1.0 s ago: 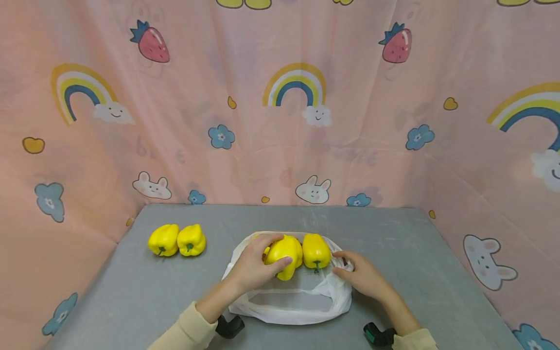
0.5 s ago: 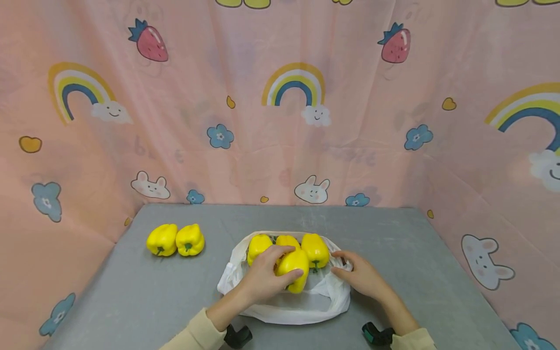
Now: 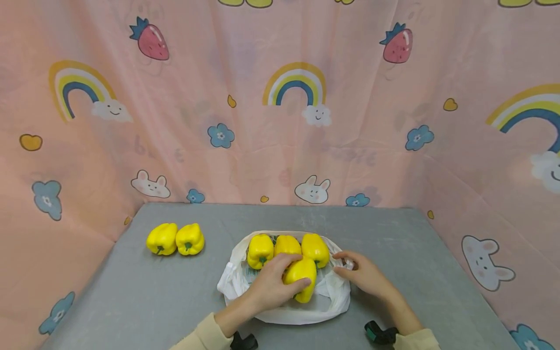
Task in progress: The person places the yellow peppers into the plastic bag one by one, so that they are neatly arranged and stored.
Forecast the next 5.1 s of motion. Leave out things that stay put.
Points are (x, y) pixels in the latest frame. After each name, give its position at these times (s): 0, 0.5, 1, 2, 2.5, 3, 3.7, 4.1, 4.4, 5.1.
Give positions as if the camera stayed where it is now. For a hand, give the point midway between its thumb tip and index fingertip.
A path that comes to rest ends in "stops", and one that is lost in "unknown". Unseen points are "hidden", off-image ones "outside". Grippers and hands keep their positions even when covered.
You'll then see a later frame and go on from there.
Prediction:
yellow bell pepper: (301, 280) (306, 287) (311, 288) (318, 289) stops
left hand: (314, 266) (320, 272) (323, 272) (322, 275) (307, 269) (285, 251) (250, 229) (232, 224) (220, 222) (204, 220)

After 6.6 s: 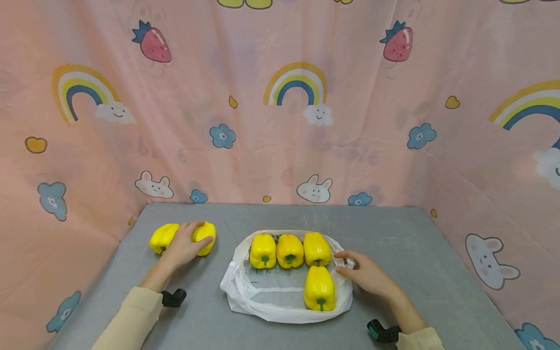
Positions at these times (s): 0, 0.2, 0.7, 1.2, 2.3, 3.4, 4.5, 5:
yellow bell pepper: (203, 238) (203, 238) (207, 236) (215, 234) (232, 232) (258, 250) (275, 276) (278, 285)
left hand: (217, 229) (217, 229) (221, 227) (228, 224) (246, 227) (272, 244) (291, 269) (293, 276)

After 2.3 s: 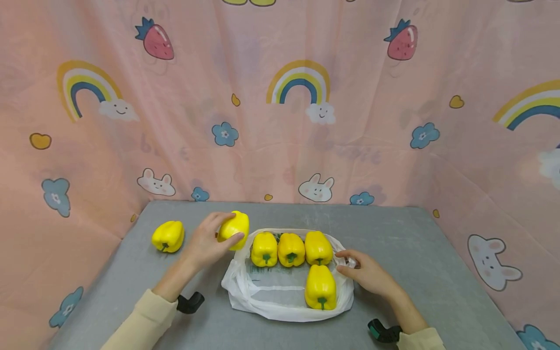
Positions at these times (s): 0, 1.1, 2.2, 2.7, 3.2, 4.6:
yellow bell pepper: (234, 230) (260, 249) (276, 275) (279, 283) (282, 284) (289, 285)
left hand: (248, 225) (273, 243) (292, 268) (294, 275) (296, 273) (292, 268)

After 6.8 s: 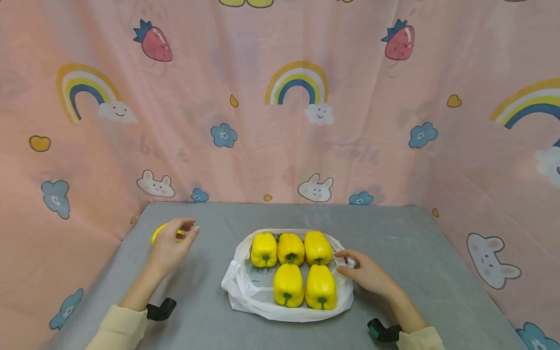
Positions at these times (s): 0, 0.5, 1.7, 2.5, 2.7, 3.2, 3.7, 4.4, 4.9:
yellow bell pepper: (166, 235) (166, 235) (166, 235) (171, 239) (171, 239) (177, 239) (186, 239) (200, 239) (210, 241)
left hand: (207, 226) (187, 220) (176, 221) (183, 227) (183, 228) (187, 229) (198, 229) (212, 228) (223, 232)

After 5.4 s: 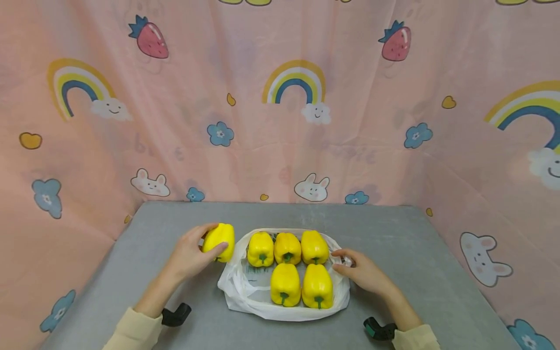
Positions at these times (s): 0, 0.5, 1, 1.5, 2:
yellow bell pepper: (219, 242) (231, 248) (241, 260) (249, 271) (252, 280)
left hand: (232, 234) (245, 241) (255, 251) (263, 261) (265, 268)

